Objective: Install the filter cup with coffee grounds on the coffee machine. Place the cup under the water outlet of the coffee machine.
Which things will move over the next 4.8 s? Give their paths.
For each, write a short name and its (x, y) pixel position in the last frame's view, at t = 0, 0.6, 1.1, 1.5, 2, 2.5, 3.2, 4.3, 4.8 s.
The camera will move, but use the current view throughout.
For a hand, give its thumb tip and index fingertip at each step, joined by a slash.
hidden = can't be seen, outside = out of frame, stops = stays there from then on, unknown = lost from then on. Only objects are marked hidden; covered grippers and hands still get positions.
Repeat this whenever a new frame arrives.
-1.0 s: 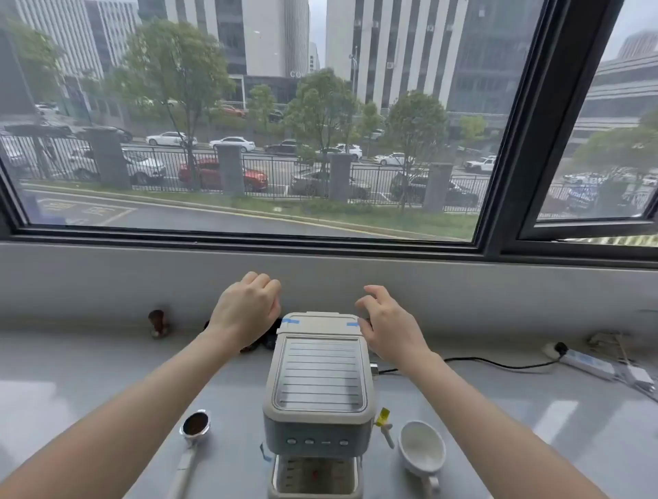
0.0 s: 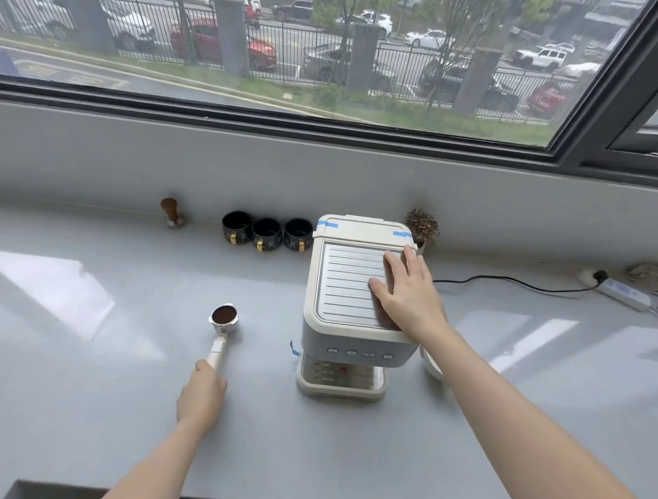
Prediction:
portafilter with cream handle: (219, 341) (297, 396) (313, 378) (307, 372) (299, 362) (301, 364) (331, 383) (348, 405) (348, 405)
white ceramic cup: (433, 365) (433, 365) (433, 365) (433, 365) (433, 365) (433, 365) (433, 365) (433, 365) (449, 359)
left hand: (207, 386)/(207, 384) (271, 429)/(265, 426) (303, 389)/(299, 396) (302, 379)/(302, 378) (295, 370)/(299, 364) (300, 375)/(304, 363) (340, 399)/(328, 405) (329, 301)/(337, 282) (318, 304)/(336, 284)
right hand: (374, 277)/(388, 252) (376, 275)/(382, 252) (379, 273)/(383, 255) (381, 272)/(385, 254) (389, 268)/(390, 254) (388, 270)/(390, 253) (391, 275)/(394, 255) (436, 303)/(425, 295) (452, 388)/(446, 394)

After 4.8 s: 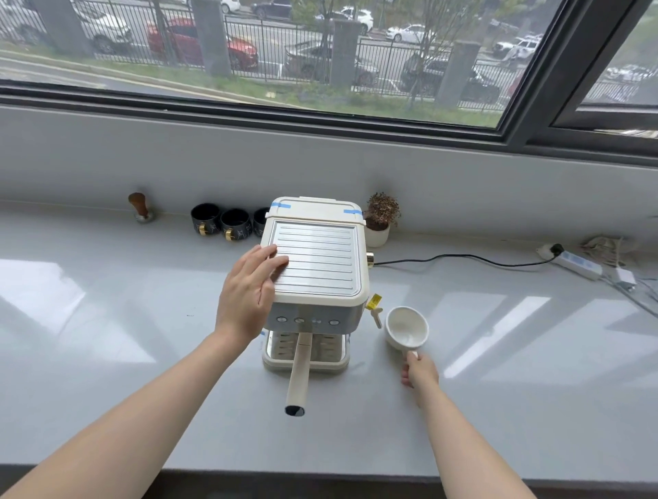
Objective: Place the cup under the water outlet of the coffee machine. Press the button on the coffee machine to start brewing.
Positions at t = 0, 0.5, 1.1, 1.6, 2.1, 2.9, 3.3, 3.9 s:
white ceramic cup: (406, 329) (358, 377) (308, 343) (308, 341) (299, 344) stops
right hand: (409, 356)/(404, 362) (381, 405)/(377, 416) (330, 355)/(328, 368) (331, 344)/(330, 346) (346, 291)/(351, 275) (314, 318)/(340, 287) (317, 319)/(341, 287) (329, 318)/(338, 283)

